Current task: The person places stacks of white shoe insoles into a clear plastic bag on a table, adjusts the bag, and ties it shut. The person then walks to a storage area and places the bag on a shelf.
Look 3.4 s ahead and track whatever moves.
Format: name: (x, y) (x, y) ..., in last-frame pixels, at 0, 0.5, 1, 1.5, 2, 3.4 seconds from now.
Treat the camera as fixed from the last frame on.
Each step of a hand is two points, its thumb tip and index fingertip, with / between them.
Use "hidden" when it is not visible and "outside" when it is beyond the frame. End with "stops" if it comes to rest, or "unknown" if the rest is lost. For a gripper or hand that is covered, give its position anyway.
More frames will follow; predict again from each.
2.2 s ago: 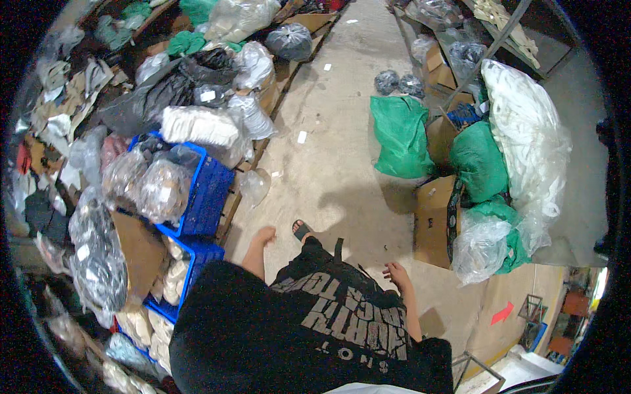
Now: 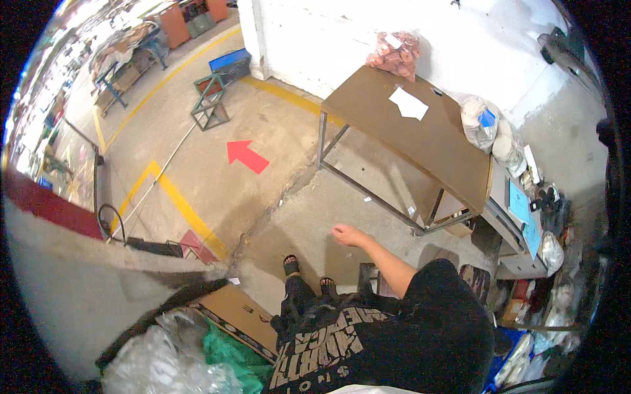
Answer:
light blue notebook with dark blue spine: (519, 202) (519, 202) (519, 202) (519, 202) (513, 204) (553, 230)
left hand: (269, 321)/(270, 320) (234, 233)/(237, 232) (353, 199)/(351, 201) (365, 168)/(362, 175) (399, 194)/(391, 198) (425, 216)/(419, 219)
right hand: (336, 236)/(338, 239) (381, 271)/(383, 271) (416, 280)/(411, 281) (477, 228)/(476, 230) (517, 233)/(523, 233) (555, 257)/(554, 254)

